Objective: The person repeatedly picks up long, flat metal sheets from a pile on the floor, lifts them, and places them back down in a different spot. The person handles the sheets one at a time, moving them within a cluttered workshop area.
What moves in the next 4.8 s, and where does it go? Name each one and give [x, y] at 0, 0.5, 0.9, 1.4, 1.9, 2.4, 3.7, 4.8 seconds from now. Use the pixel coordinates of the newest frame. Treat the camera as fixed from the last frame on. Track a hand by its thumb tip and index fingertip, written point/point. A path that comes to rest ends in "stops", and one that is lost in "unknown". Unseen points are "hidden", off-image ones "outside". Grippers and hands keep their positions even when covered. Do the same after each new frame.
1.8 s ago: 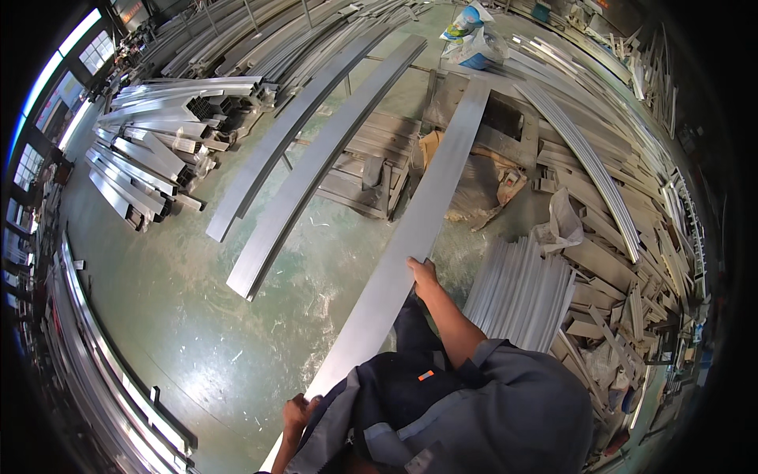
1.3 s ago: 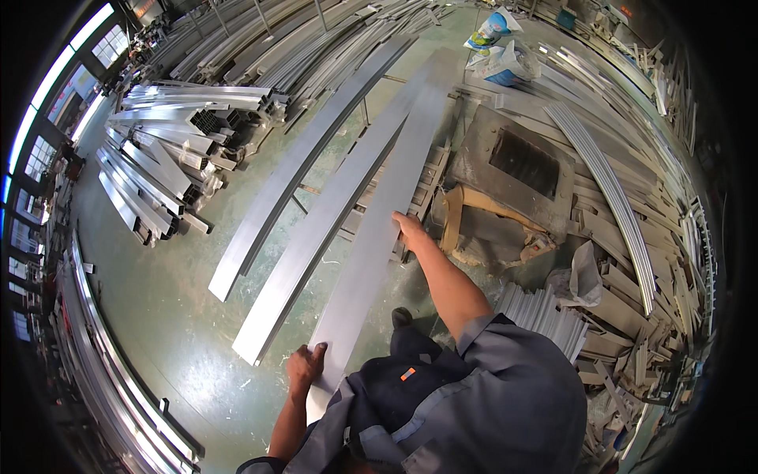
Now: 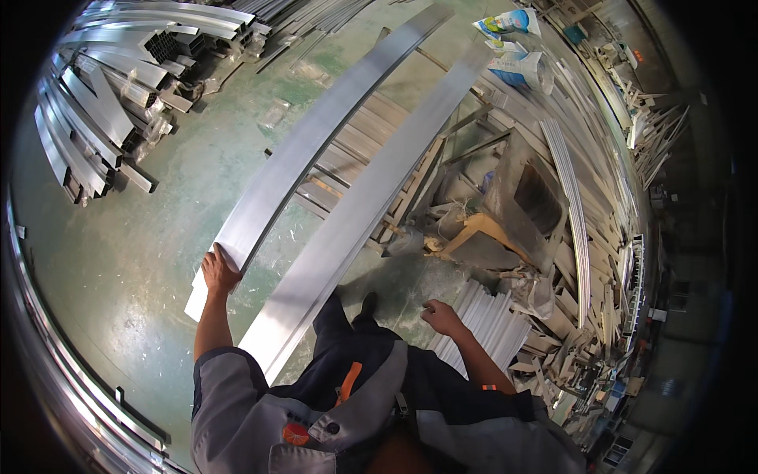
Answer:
long flat silver metal sheet: [308, 140] [373, 183] [434, 239] [491, 257] [490, 260] [460, 312] [479, 282] [455, 315]
left hand: [238, 275]/[213, 243] [346, 340]/[304, 299] [374, 373]/[340, 355] [449, 344]/[424, 346] [461, 328]/[440, 329] [382, 405]/[364, 402] [420, 368]/[399, 358] [379, 398]/[364, 398]
right hand: [421, 314]/[424, 305] [385, 159]/[378, 170] [434, 239]/[426, 244] [502, 247]/[492, 251] [511, 239]/[505, 245] [443, 335]/[440, 336] [475, 299]/[464, 298] [427, 348]/[422, 348]

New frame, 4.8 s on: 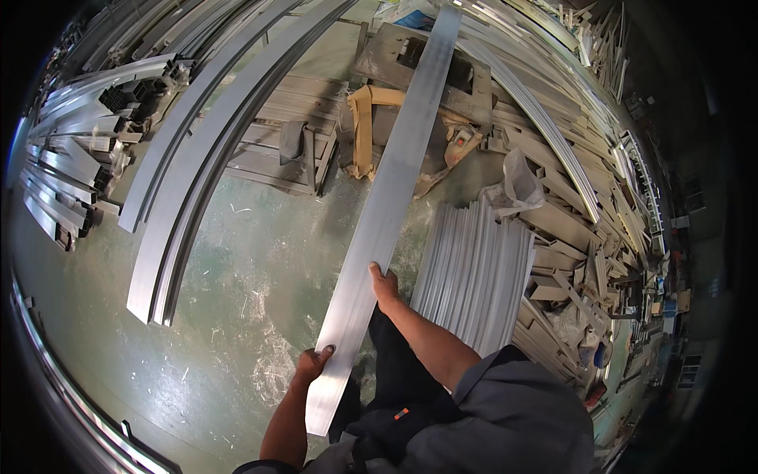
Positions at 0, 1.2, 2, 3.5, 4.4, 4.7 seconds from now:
long flat silver metal sheet: [386, 207] [404, 194] [368, 269] [329, 158] [348, 269] [367, 253]
left hand: [331, 348]/[320, 358] [349, 339]/[334, 356] [302, 446]/[298, 450] [272, 382]/[252, 365] [249, 448]/[230, 451] [304, 425]/[284, 433]
right hand: [370, 264]/[371, 271] [429, 133]/[431, 152] [382, 262]/[384, 267] [356, 178]/[330, 208] [323, 305]/[332, 259] [350, 278]/[352, 245]

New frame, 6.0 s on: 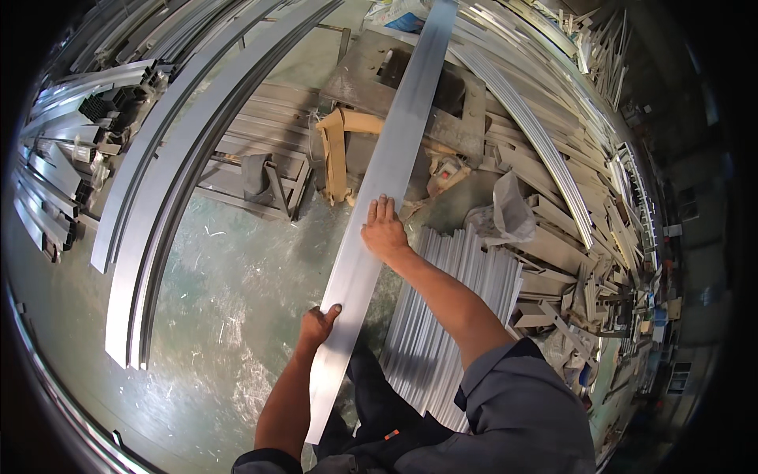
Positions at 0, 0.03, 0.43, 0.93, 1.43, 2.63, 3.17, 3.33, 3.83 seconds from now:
long flat silver metal sheet: [380, 196] [382, 200] [356, 279] [348, 296] [375, 209] [358, 271] [314, 354] [304, 364] [250, 302]
left hand: [343, 303]/[326, 315] [339, 314]/[322, 324] [304, 419]/[294, 420] [296, 461]/[284, 462] [337, 323]/[311, 322] [310, 389]/[301, 392] outside/[270, 472] outside [221, 443]/[218, 452]
right hand: [370, 223]/[380, 199] [365, 236]/[376, 212] [330, 363]/[329, 346] [317, 429]/[328, 399] [376, 217]/[372, 227] [355, 282]/[365, 287] [305, 405]/[312, 401] [304, 390]/[299, 385] [256, 313]/[254, 306]

